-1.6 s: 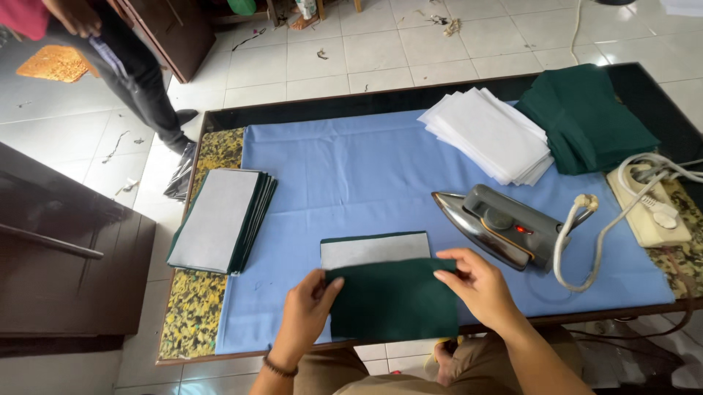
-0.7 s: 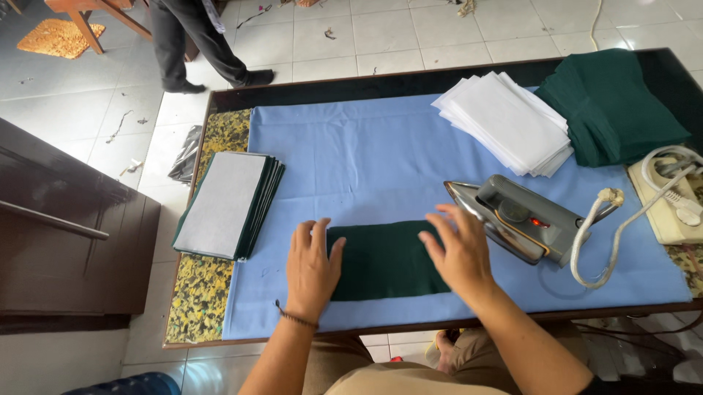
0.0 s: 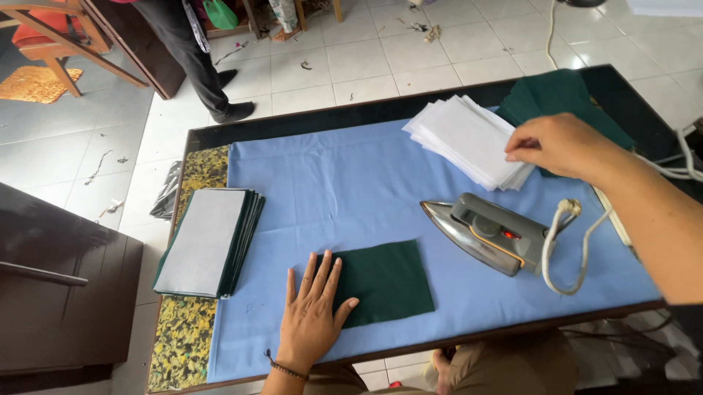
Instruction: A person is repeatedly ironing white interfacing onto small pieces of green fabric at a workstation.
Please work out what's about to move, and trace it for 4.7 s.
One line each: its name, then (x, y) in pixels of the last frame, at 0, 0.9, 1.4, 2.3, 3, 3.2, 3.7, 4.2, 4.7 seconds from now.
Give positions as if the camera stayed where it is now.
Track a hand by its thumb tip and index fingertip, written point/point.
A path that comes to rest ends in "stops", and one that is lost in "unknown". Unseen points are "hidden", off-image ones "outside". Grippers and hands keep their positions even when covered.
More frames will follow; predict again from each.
white interfacing sheet: hidden (474, 136) (470, 143) (360, 282) (362, 284) (362, 284) (364, 283) (359, 290) (359, 290)
left hand: (358, 306)/(340, 265) (356, 305)/(338, 264) (355, 305)/(338, 264) (318, 294)/(310, 283) (322, 314)/(323, 304) stops
right hand: (511, 162)/(510, 162) (523, 159)/(509, 151) (516, 156)/(510, 162) (424, 297)/(400, 298) (427, 296)/(406, 296) (428, 296)/(406, 294) (432, 300)/(409, 294) (480, 217)/(477, 205) (439, 304)/(438, 307)

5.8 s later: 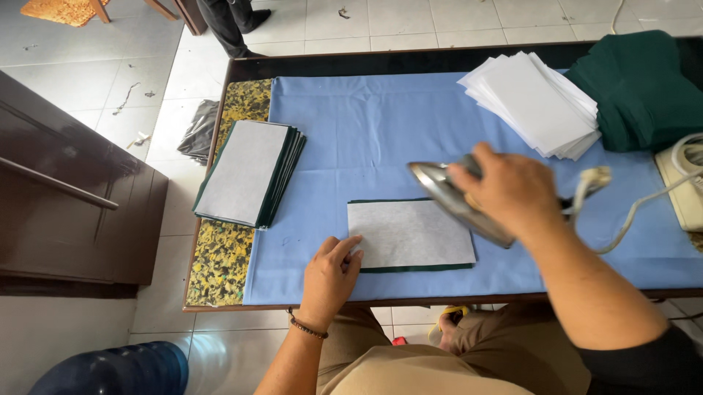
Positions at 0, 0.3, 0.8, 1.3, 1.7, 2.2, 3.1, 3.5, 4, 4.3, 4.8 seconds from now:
grey electric iron: (481, 202) (443, 221) (445, 215) (446, 216) (447, 218) (447, 219) (448, 218) (471, 211) (405, 226) (397, 229) (398, 243)
left hand: (358, 261)/(358, 247) (356, 259)/(358, 247) (342, 161)/(340, 144) (316, 154)/(320, 151) (325, 161)/(326, 151) (352, 202)/(353, 182) (364, 260)/(356, 232) (366, 260)/(356, 232) (291, 257)/(268, 243) (288, 261)/(258, 248) (280, 262)/(255, 246)
right hand: (449, 180)/(482, 179) (411, 203)/(434, 199) (408, 199)/(436, 205) (407, 199)/(435, 205) (403, 202)/(432, 204) (408, 206)/(433, 202) (402, 206)/(436, 196) (437, 189)/(466, 187) (367, 217)/(390, 209) (357, 233)/(378, 227) (362, 266)/(382, 251)

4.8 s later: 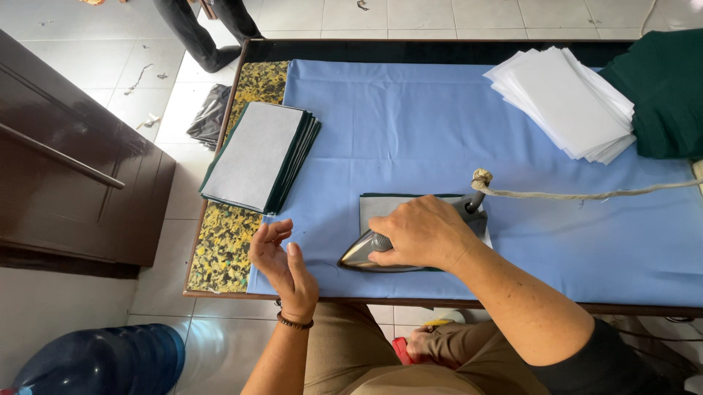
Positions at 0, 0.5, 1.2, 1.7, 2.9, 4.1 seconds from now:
grey electric iron: (415, 239) (426, 247) (405, 215) stops
left hand: (289, 250)/(264, 232) (299, 239)/(294, 224) (324, 240)/(296, 224) (364, 266)/(360, 264) (370, 269)/(366, 267) (368, 269)/(365, 270)
right hand: (375, 261)/(396, 247) (383, 260)/(410, 251) (363, 218)/(390, 210) (358, 216)/(384, 198) (364, 215)/(387, 201) (627, 131)/(679, 97)

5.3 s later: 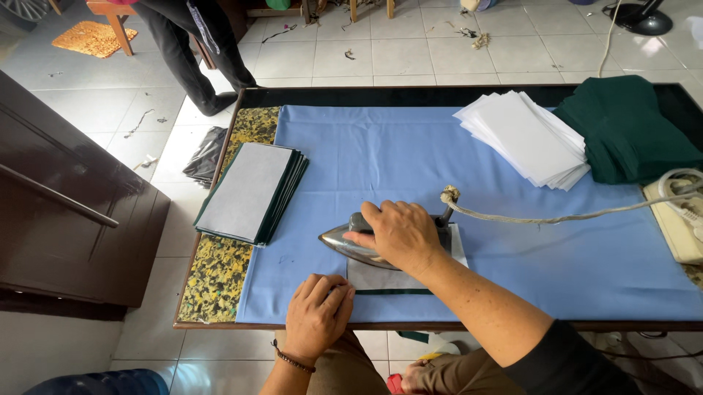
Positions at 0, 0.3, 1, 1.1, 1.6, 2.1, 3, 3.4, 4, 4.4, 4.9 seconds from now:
grey electric iron: (388, 240) (437, 235) (396, 272) (396, 272) (397, 273) (435, 272) (456, 259) (467, 255) (383, 258) (385, 258) (425, 249)
left hand: (353, 293)/(348, 296) (353, 294)/(350, 296) (185, 218)/(172, 214) (178, 220)/(160, 221) (190, 229)/(193, 237) (182, 228)/(172, 227) (210, 220)/(189, 206) (365, 287)/(361, 258) (307, 288)/(280, 276) (350, 285)/(314, 265) (357, 285)/(359, 275)
right hand: (343, 243)/(381, 228) (399, 228)/(431, 217) (355, 281)/(382, 267) (355, 279)/(381, 268) (353, 284)/(381, 271) (397, 282)/(428, 267) (415, 259)/(451, 252) (423, 247)/(460, 242) (350, 266)/(380, 252) (349, 264)/(381, 248) (390, 235)/(423, 231)

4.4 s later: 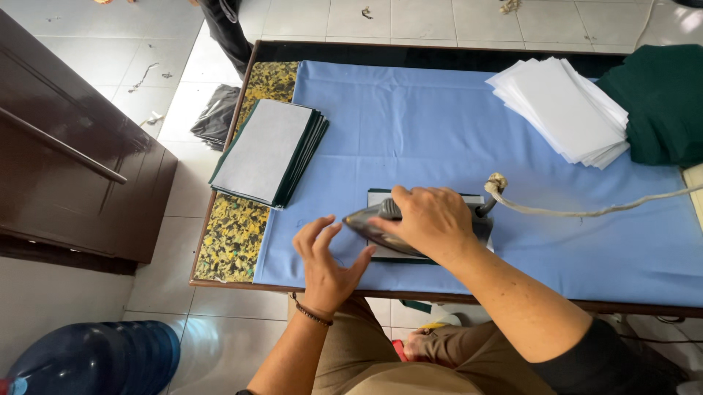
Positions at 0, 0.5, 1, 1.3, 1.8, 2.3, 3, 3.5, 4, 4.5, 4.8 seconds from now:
grey electric iron: (420, 225) (463, 219) (552, 210) (572, 202) stops
dark green fabric piece: hidden hidden hidden hidden (679, 106) (673, 103) (679, 115) (508, 231) (530, 238) (482, 260) (432, 235)
left hand: (373, 252)/(340, 229) (379, 253)/(382, 242) (383, 252)/(388, 240) (379, 253)/(379, 238) (376, 249)/(374, 238) (377, 250)/(376, 238) (443, 239)/(445, 219) (483, 255)/(477, 247) (469, 232)/(457, 231) (418, 245)/(420, 247) (379, 222)/(376, 217)
right hand: (373, 230)/(408, 217) (417, 204)/(452, 202) (505, 176)/(546, 189) (667, 129)/(673, 141) outside/(691, 147) (702, 136)/(692, 142) outside (568, 198)/(566, 191) (616, 223)/(609, 217) (561, 239)/(555, 232) (483, 214)/(483, 210)

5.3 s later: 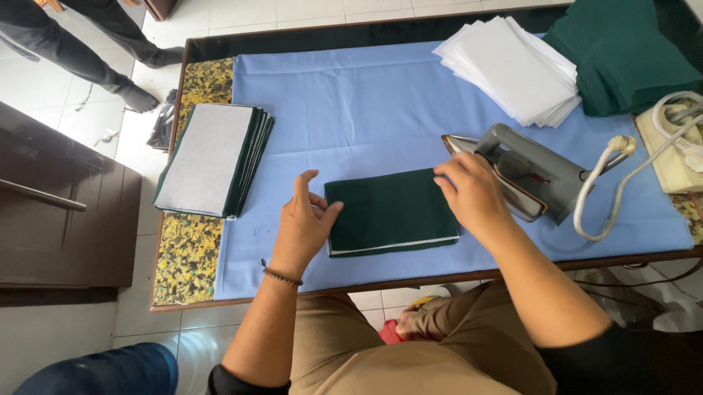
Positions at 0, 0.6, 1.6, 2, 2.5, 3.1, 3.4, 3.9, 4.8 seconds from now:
white interfacing sheet: hidden hidden hidden (516, 67) (560, 66) (442, 165) (430, 202) (391, 210) (392, 215)
left hand: (337, 212)/(316, 183) (337, 244)/(319, 199) (329, 242)/(326, 227) (331, 239)/(330, 226) (328, 237)/(327, 226) (360, 209)/(368, 189) (403, 244)/(355, 172) (343, 225)/(321, 199) (338, 234)/(331, 223)
right hand: (439, 185)/(439, 180) (455, 238)/(459, 244) (540, 148)/(528, 104) (548, 117)/(537, 111) (601, 81)/(599, 75) (473, 221)/(469, 222) (501, 238)/(485, 234) (450, 202)/(459, 191) (443, 204)/(447, 200)

